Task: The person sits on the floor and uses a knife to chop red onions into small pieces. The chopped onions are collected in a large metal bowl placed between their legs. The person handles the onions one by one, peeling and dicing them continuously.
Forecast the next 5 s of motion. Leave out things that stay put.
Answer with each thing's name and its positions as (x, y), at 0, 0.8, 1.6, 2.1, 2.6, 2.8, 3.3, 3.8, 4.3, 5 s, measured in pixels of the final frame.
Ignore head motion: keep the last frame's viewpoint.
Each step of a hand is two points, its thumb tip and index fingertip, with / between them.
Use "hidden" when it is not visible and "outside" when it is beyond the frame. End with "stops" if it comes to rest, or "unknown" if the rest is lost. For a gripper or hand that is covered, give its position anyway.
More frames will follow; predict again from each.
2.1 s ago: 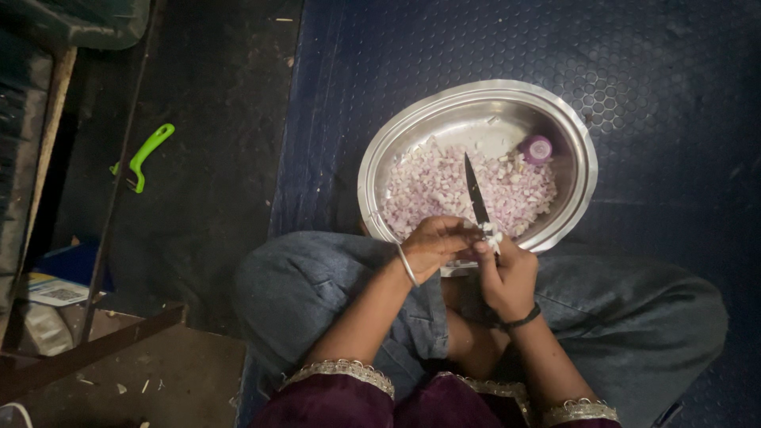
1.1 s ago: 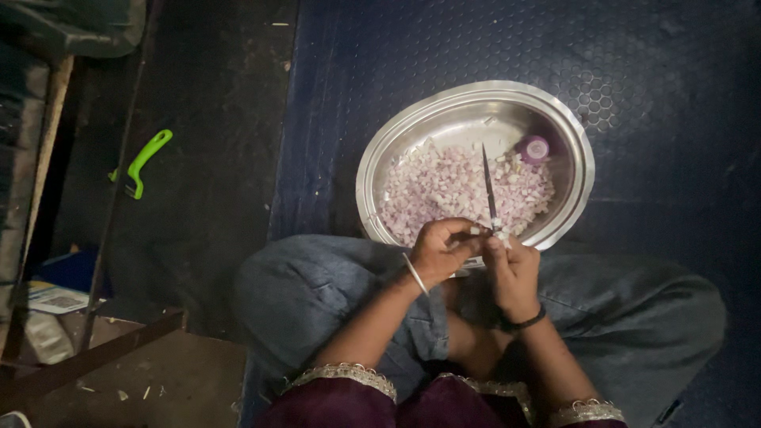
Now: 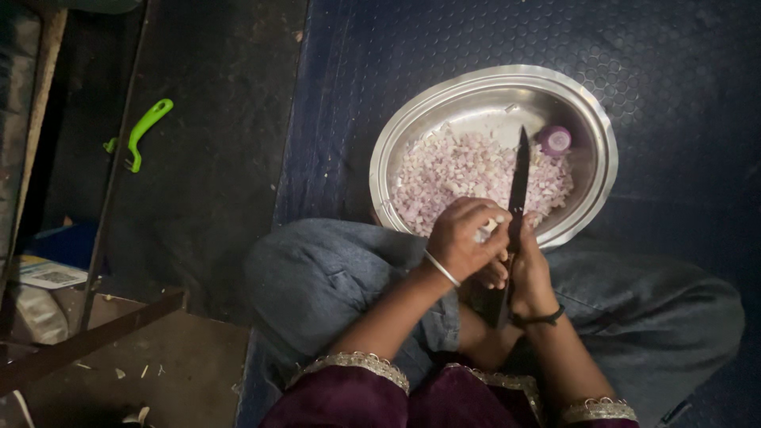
kitchen knife with dark handle: (516, 214) (496, 206) (570, 202) (569, 198) (516, 196) (513, 204) (489, 222) (497, 208) (491, 212) (565, 205)
left hand: (504, 226)/(502, 216) (493, 225)/(483, 215) (467, 210)/(481, 197) (492, 199)/(506, 193) (500, 217)/(503, 204) (491, 232)/(494, 220) (481, 237)/(477, 234) (484, 233)/(488, 224) (486, 228)/(488, 225) (445, 227)/(452, 217)
right hand: (534, 218)/(501, 253) (504, 229)/(502, 251) (587, 231)/(588, 221) (576, 248)/(596, 216) (513, 236)/(524, 229) (506, 241)/(531, 225) (498, 245)/(523, 265) (503, 241)/(521, 252) (503, 239)/(519, 259) (576, 219)/(548, 226)

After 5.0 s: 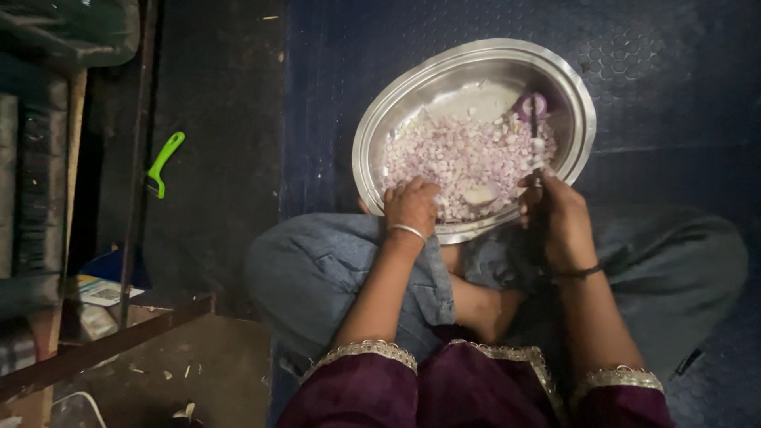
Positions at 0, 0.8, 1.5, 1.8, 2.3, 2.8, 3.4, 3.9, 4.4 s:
kitchen knife with dark handle: (536, 160) (507, 155) (512, 151) (516, 151) (526, 150) (539, 163) (486, 168) (506, 179) (488, 191)
peeled red onion half: (478, 195) (478, 195) (478, 195) (478, 195) (450, 186) (422, 176) (474, 191) (482, 209) (484, 209)
left hand: (433, 203)/(437, 193) (432, 181)/(431, 173) (458, 193)/(460, 177) (452, 185)/(449, 176) (482, 195)/(493, 191) (406, 155)/(425, 160) (460, 205)/(459, 176) (473, 227)/(485, 192) (475, 224)/(478, 194)
right hand: (549, 172)/(525, 184) (514, 185)/(506, 188) (514, 184)/(509, 189) (518, 184)/(512, 189) (525, 181)/(518, 179) (536, 186)/(527, 190) (492, 209)/(488, 209) (482, 224)/(513, 193) (489, 219)/(501, 220)

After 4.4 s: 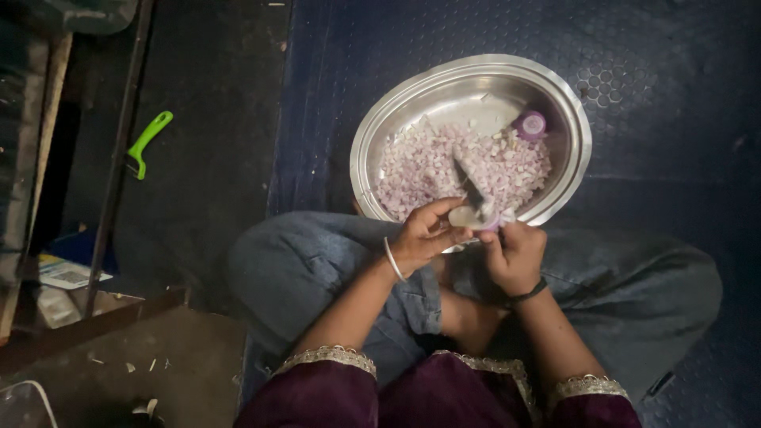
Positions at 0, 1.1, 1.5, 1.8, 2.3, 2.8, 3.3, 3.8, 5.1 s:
kitchen knife with dark handle: (480, 202) (486, 207) (504, 191) (489, 204) (489, 201) (509, 189) (491, 199) (451, 202) (448, 234)
peeled red onion half: (474, 219) (487, 219) (496, 231) (493, 216) (495, 223) (504, 222) (510, 219) (445, 215) (428, 212)
left hand: (465, 233)/(470, 203) (474, 234)/(479, 204) (483, 247)/(494, 212) (480, 233)/(482, 199) (478, 238)/(485, 208) (479, 233)/(490, 206) (482, 223)/(490, 197) (411, 190)/(449, 189) (410, 189)/(429, 192)
right hand: (479, 230)/(490, 232) (477, 233)/(489, 228) (483, 251)/(500, 215) (486, 232)/(489, 227) (479, 240)/(484, 223) (477, 239)/(494, 217) (484, 228)/(486, 221) (457, 221)/(463, 204) (461, 285)/(467, 253)

